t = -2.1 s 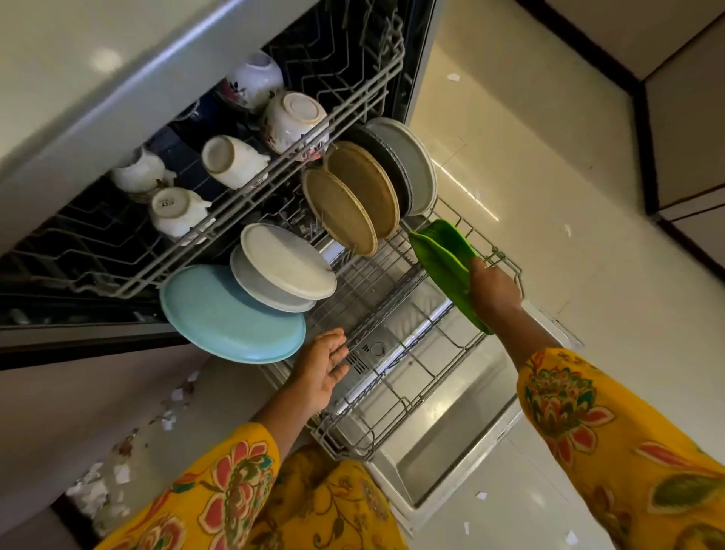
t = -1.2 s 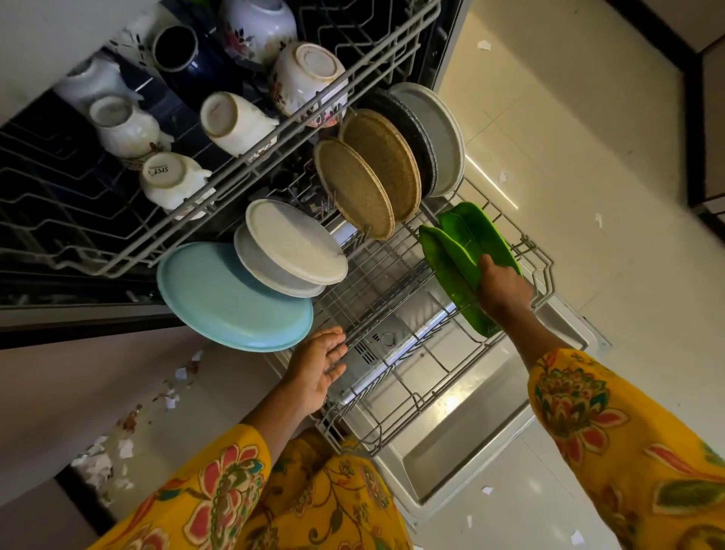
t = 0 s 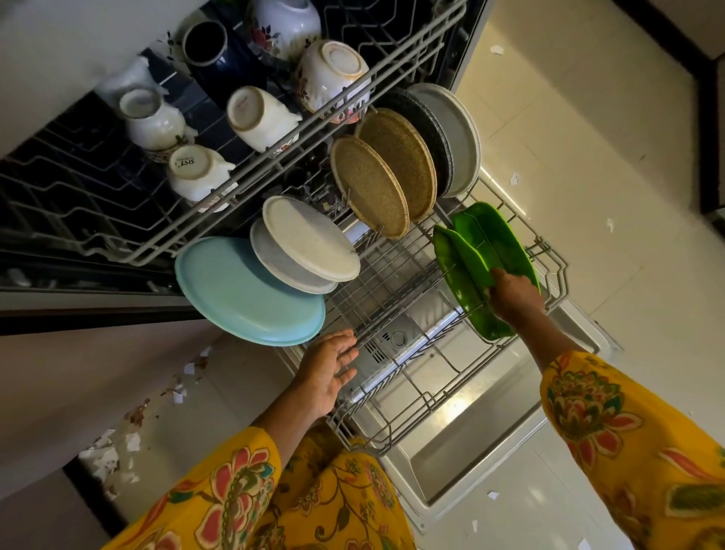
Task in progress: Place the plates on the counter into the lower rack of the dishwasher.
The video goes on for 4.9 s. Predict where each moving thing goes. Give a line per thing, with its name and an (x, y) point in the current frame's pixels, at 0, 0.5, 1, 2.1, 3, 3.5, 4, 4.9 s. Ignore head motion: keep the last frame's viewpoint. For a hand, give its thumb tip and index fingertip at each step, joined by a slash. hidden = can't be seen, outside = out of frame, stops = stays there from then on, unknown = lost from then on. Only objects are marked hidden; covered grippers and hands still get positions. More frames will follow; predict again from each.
green leaf-shaped plate: (463, 279) (464, 280) (465, 262) stops
left hand: (349, 342)/(357, 332) (361, 349)/(368, 335) (303, 355)/(323, 332) unknown
right hand: (487, 289)/(491, 274) (488, 312)/(483, 300) (363, 361)/(360, 335) unknown

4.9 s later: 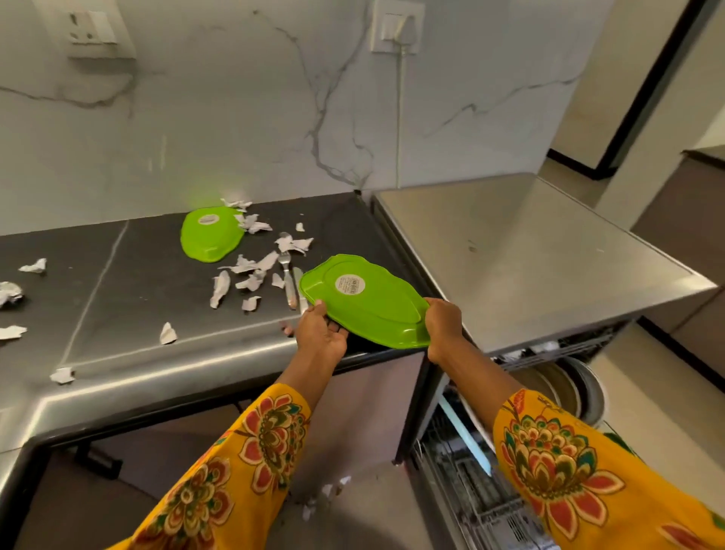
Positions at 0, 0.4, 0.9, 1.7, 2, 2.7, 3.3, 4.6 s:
green leaf-shaped plate: (368, 301) (490, 328) (671, 399) (635, 436) (627, 441) (604, 462) (589, 479) (625, 471)
left hand: (325, 302)/(332, 294) (446, 319)/(456, 316) (620, 366)/(631, 366) (622, 434)/(625, 432) (625, 444)/(618, 439) (560, 458)/(556, 455) (544, 469)/(544, 464) (541, 441)/(544, 441)
right hand: (425, 306)/(411, 302) (557, 341)/(538, 328) (706, 413)/(700, 401) (634, 478)/(630, 456) (648, 478)/(644, 467) (621, 485)/(618, 478) (609, 501)/(606, 495) (578, 462)/(569, 457)

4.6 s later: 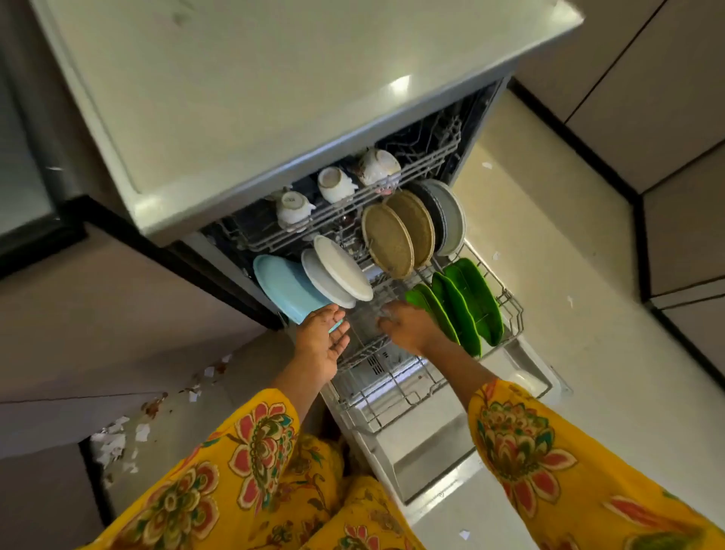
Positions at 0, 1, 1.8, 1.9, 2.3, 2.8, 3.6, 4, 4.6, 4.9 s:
green leaf-shaped plate: hidden outside outside outside outside outside outside outside (231, 186) (394, 260)
left hand: (335, 308)/(343, 305) outside outside outside outside outside outside outside (100, 175)/(83, 154) (302, 229)/(300, 212)
right hand: (380, 319)/(380, 312) outside outside outside outside outside outside outside (279, 250)/(258, 242) (451, 292)/(434, 264)

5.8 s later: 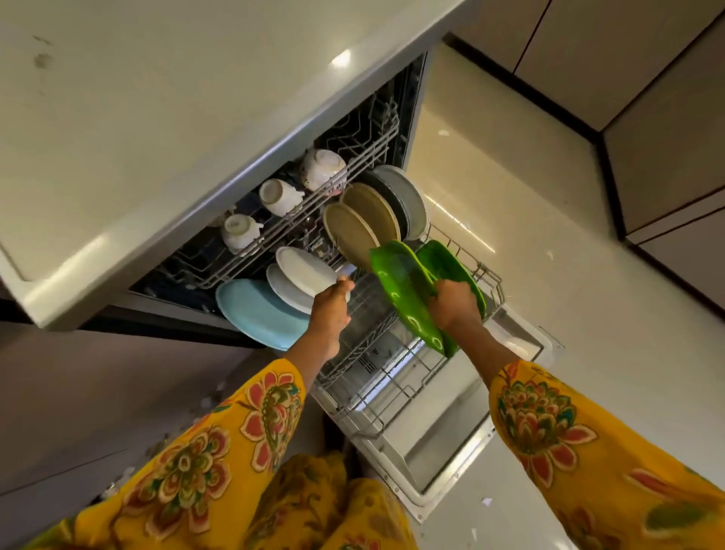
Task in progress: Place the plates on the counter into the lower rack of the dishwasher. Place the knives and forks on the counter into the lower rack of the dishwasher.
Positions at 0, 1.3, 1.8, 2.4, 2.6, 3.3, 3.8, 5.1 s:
green leaf-shaped plate: (411, 295) (398, 329) (399, 330) (397, 324) stops
left hand: (348, 280)/(354, 282) (345, 314)/(349, 314) (341, 319)/(343, 321) (301, 316)/(321, 317) (251, 327)/(268, 319) outside outside outside
right hand: (436, 296)/(434, 298) (405, 333)/(408, 332) (408, 342)/(416, 329) (329, 364)/(346, 350) (282, 374)/(302, 350) outside outside outside

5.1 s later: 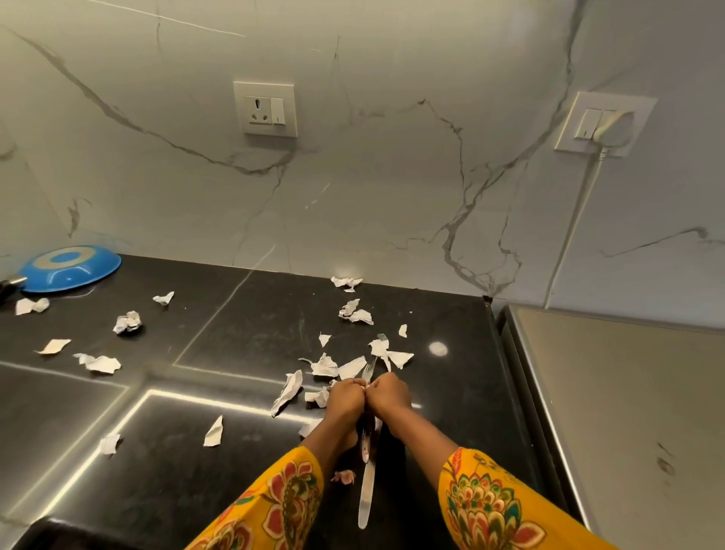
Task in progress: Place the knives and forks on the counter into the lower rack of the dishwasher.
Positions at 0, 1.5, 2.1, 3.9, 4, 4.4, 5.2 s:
metal fork: (368, 408) outside outside outside outside outside outside
left hand: (358, 401)/(374, 394) outside outside outside outside outside outside
right hand: (365, 391)/(364, 401) outside outside unknown

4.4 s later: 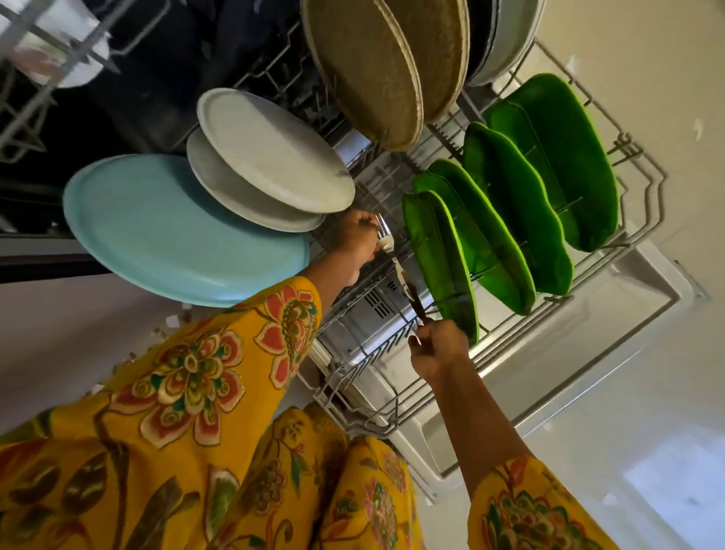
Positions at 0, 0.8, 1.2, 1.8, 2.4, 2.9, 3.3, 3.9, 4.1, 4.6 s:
left hand: (369, 226)/(378, 220) (364, 240)/(360, 217) (363, 251)/(353, 238) outside unknown
right hand: (418, 339)/(419, 326) (411, 333)/(419, 318) (412, 348)/(413, 336) (102, 536)/outside unknown

